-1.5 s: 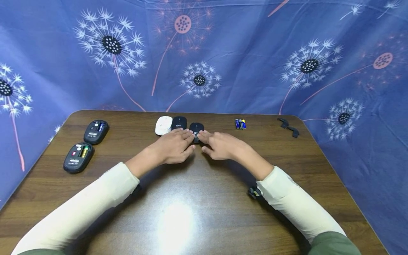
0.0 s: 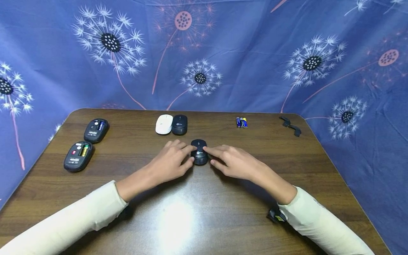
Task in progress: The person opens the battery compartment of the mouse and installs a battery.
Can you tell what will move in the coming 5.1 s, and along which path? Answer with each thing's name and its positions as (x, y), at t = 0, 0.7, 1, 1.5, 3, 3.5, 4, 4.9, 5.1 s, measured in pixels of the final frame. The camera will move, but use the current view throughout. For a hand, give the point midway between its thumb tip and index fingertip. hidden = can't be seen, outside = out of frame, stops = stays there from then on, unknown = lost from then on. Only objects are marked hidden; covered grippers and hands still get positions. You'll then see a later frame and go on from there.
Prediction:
black battery cover: hidden hidden hidden hidden (202, 140) (202, 137) (208, 128) (241, 128) (248, 127)
left hand: (198, 155) (200, 155) (200, 154) (200, 146) (204, 144) (204, 143) (203, 145) stops
right hand: (210, 156) (206, 155) (207, 154) (207, 147) (206, 145) (206, 139) (213, 131) (246, 128) (254, 127)

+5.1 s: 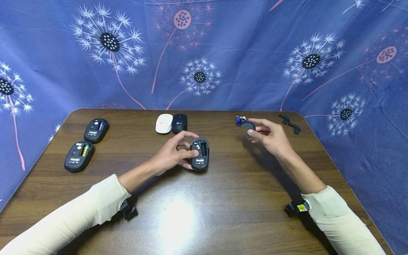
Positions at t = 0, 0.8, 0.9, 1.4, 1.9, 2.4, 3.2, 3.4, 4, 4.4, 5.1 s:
black battery cover: (247, 125) (277, 130) (279, 130) (286, 128) (287, 128) hidden hidden hidden (289, 130) stops
blue and yellow battery: (245, 119) (245, 119) (245, 119) (245, 119) (245, 119) (245, 119) (245, 119) (245, 119) (245, 121) (247, 122) (254, 123)
right hand: (253, 125) (285, 128) (287, 129) (295, 128) (296, 129) (289, 125) (267, 122) (261, 121) (251, 119) (252, 120) (257, 121)

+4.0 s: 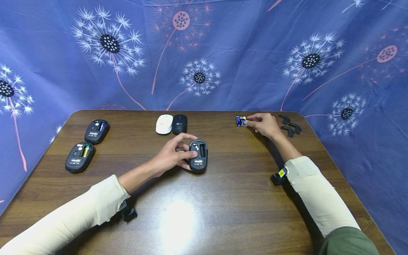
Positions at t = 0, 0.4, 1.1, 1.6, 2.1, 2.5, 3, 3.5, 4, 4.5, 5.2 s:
blue and yellow battery: (245, 121) (247, 122) (254, 123) (257, 128) (244, 134) (233, 137) (214, 140) (208, 148) (209, 151) stops
right hand: (251, 120) (252, 120) (257, 122) (260, 124) (248, 131) (236, 133) (218, 137) (209, 142) stops

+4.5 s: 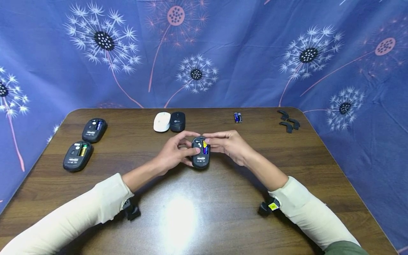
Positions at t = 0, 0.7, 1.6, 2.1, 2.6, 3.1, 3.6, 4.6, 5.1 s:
black wireless mouse: (201, 152) (200, 154) (186, 150) (175, 152) (162, 151) (154, 149) (144, 146) (127, 136) (119, 132)
blue and yellow battery: (205, 147) (205, 149) (190, 145) (178, 146) (166, 146) (157, 143) (149, 140) (131, 131) (123, 128)
left hand: (203, 144) (204, 145) (188, 141) (176, 142) (161, 143) (152, 140) (142, 136) (123, 128) (112, 122)
right hand: (208, 139) (206, 141) (194, 141) (182, 146) (170, 146) (159, 144) (152, 141) (136, 135) (126, 133)

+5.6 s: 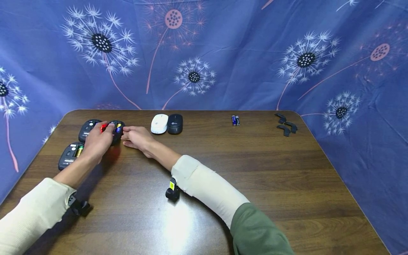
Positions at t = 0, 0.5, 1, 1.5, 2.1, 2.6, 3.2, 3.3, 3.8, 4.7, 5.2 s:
black wireless mouse: (175, 124) (175, 124) (175, 124) (175, 124) (175, 124) (175, 125) (183, 129) (184, 130) (191, 137) (196, 145) (197, 145)
left hand: (107, 121) (114, 120) (130, 121) (146, 126) (163, 127) (176, 128) (184, 135) (186, 137) (192, 144) (198, 151) (198, 149)
right hand: (122, 133) (130, 135) (141, 131) (157, 131) (178, 125) (179, 128) (188, 136) (191, 138) (199, 146) (204, 152) (206, 146)

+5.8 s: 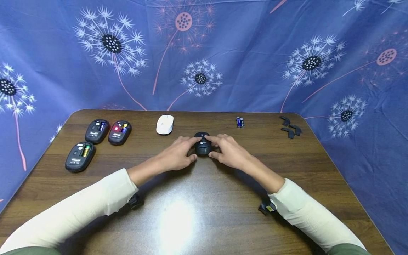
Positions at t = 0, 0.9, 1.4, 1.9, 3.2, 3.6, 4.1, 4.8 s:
black wireless mouse: (203, 145) (202, 148) (203, 152) (204, 155) (202, 157) (202, 155) (200, 155) (199, 155)
black battery cover: hidden hidden (203, 141) (205, 143) (203, 145) (205, 138) (220, 129) (270, 132)
right hand: (210, 146) (211, 144) (211, 144) (208, 145) (206, 148) (207, 142) (223, 129) (276, 131)

